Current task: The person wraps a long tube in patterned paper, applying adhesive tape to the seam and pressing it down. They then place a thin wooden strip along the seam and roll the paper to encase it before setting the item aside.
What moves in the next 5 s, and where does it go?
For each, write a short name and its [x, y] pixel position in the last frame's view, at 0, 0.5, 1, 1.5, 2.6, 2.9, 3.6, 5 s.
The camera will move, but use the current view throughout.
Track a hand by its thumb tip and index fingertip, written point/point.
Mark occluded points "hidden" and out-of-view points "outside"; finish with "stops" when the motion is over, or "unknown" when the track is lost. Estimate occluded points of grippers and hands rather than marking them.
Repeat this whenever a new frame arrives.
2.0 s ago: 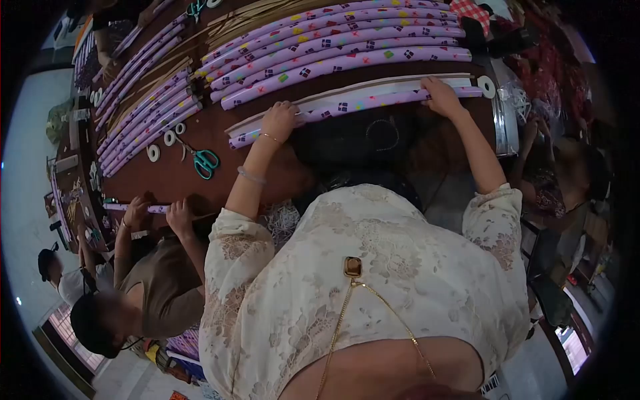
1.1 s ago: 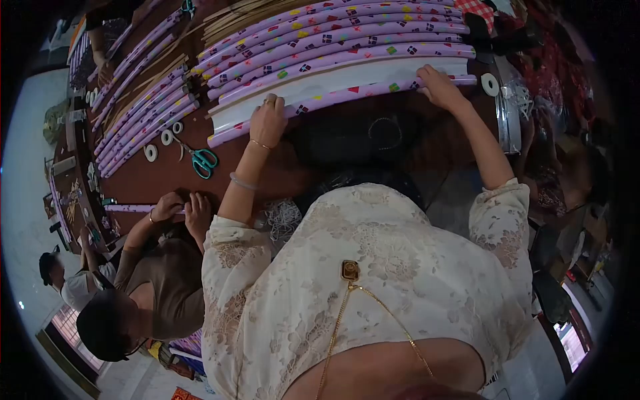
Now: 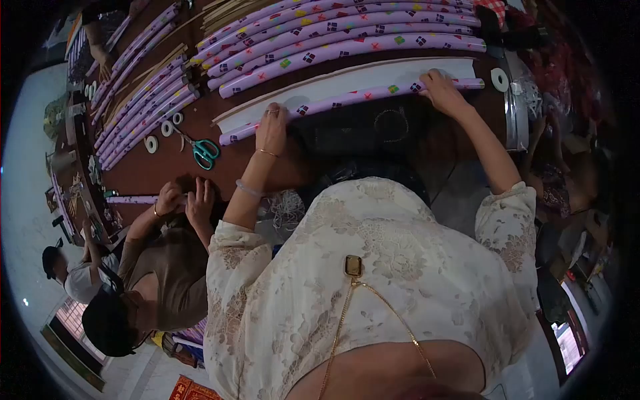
left hand: [280, 121]/[284, 110] [281, 120]/[281, 107] [279, 122]/[279, 114] [284, 120]/[281, 106] [272, 111]/[270, 106] [276, 115]/[271, 109] [276, 119]/[271, 110] [284, 113]/[269, 88]
right hand: [423, 91]/[423, 79] [425, 93]/[423, 78] [427, 92]/[421, 79] [431, 86]/[430, 75] [430, 85]/[429, 72] [428, 83]/[425, 70] [431, 83]/[424, 69] [435, 78]/[434, 70]

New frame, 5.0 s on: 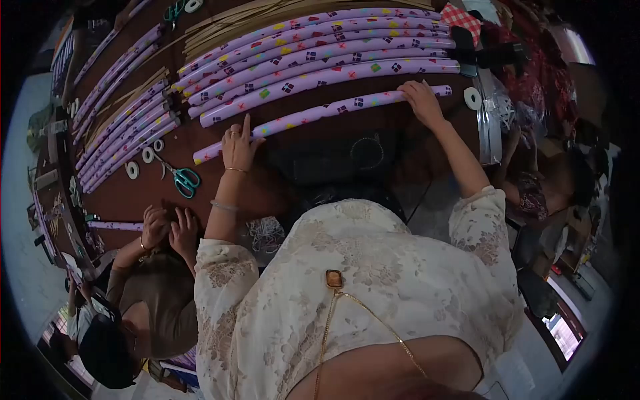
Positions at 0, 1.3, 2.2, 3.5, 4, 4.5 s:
purple patterned paper roll: [325, 110] [320, 109] [322, 109] [322, 107] [301, 133] [299, 136]
left hand: [261, 139]/[247, 115] [261, 128]/[253, 121] [256, 130]/[249, 123] [242, 132]/[232, 123] [245, 110]/[251, 108] [232, 100]/[239, 104]
right hand: [403, 98]/[402, 91] [340, 122]/[333, 101] [408, 91]/[409, 77] [434, 102]/[452, 84] [456, 163]/[473, 128] [416, 169]/[409, 132]

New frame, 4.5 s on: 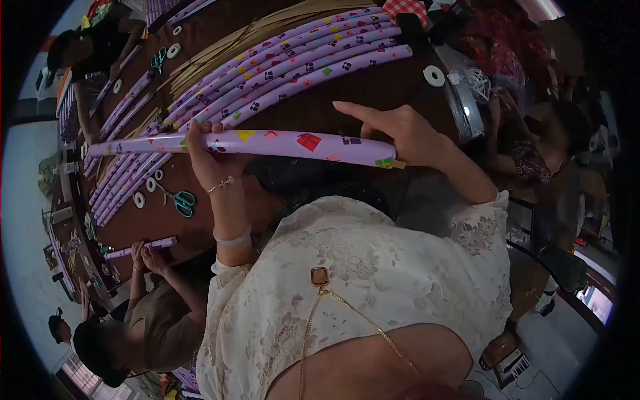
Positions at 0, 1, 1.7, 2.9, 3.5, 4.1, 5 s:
purple patterned paper roll: [245, 142] [232, 142] [187, 127] [181, 120] [220, 123] [252, 137] [286, 127]
left hand: [194, 124]/[201, 126] [175, 129]/[179, 134] [213, 108]/[217, 111] [228, 105]/[234, 106] [196, 111]/[205, 113] [269, 146]/[275, 141] [247, 150]/[248, 138]
right hand: [364, 150]/[339, 115] [339, 161]/[322, 113] [353, 125]/[338, 107] [367, 118]/[354, 107] [384, 44]/[375, 35] [336, 107]/[326, 90] [353, 106]/[343, 100]

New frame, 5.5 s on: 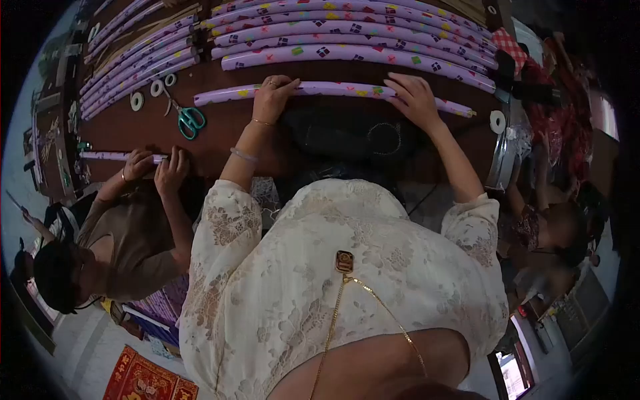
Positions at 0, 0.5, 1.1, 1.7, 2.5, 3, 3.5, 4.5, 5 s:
purple patterned paper roll: [340, 89] [330, 88] [329, 87] [332, 86] [335, 86] [326, 86] [324, 87] [305, 88] [329, 81]
left hand: [291, 90]/[298, 80] [292, 90]/[298, 80] [295, 90]/[298, 80] [294, 89]/[300, 79] [294, 89]/[300, 80] [315, 85]/[293, 75] [275, 89]/[247, 86] [200, 95]/[198, 96] [199, 89]/[196, 90]
right hand: [391, 99]/[388, 81] [346, 102]/[323, 97] [336, 98]/[318, 92] [336, 89]/[332, 77] [394, 97]/[375, 81] [371, 98]/[364, 82] [374, 97]/[367, 83] [375, 100]/[368, 85] [388, 94]/[384, 80]

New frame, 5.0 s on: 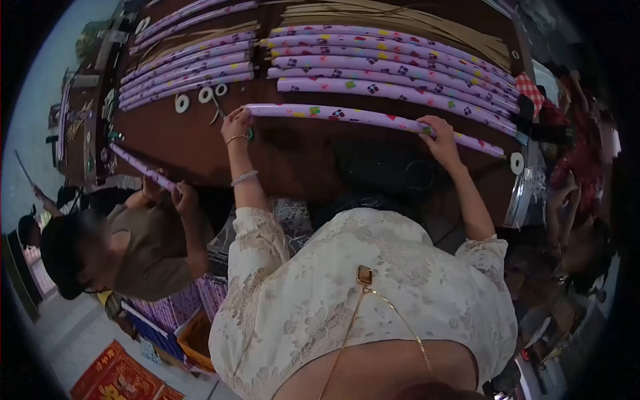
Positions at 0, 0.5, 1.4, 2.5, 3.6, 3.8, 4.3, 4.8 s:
purple patterned paper roll: [372, 118] [402, 82] [396, 86] [390, 81] [392, 89] [392, 85] [392, 56] [392, 56]
purple patterned paper roll: [400, 94] [400, 94] [400, 101] [396, 123] [395, 137] [393, 137] [383, 139] [384, 142]
left hand: [247, 106]/[244, 107] [275, 73]/[270, 73] [337, 99]/[338, 83] [335, 125]/[341, 118] [324, 141]/[341, 131] [325, 144]/[343, 132] [331, 144]/[345, 134] [334, 144]/[344, 136]
right hand: [424, 136]/[422, 122] [458, 102]/[455, 91] [452, 119]/[454, 105] [445, 93]/[447, 101] [403, 94]/[400, 83] [403, 93]/[398, 82] [412, 33]/[408, 17] [400, 19]/[396, 16]

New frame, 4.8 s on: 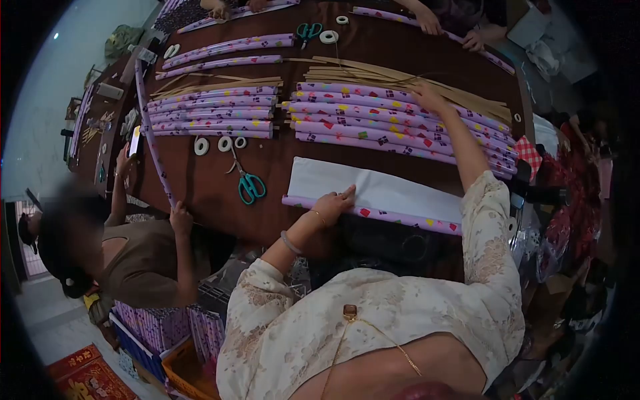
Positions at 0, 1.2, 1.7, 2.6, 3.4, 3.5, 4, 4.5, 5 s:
purple patterned paper roll: [385, 210] [395, 196] [397, 199] [385, 198] [379, 195] [379, 196] [379, 199] [381, 202] [385, 203]
thin wooden strip: [400, 88] [398, 185] hidden hidden hidden hidden hidden hidden hidden
left hand: [339, 212]/[349, 205] [340, 197]/[344, 183] [337, 198]/[344, 187] [333, 194]/[334, 185] [330, 195]/[332, 188] [330, 195]/[332, 187] stops
right hand: [412, 92]/[408, 87] [435, 212]/[440, 199] [430, 212]/[436, 199] [433, 210]/[435, 199] [429, 210]/[432, 199] [430, 209]/[432, 199] [428, 215]/[430, 206] stops

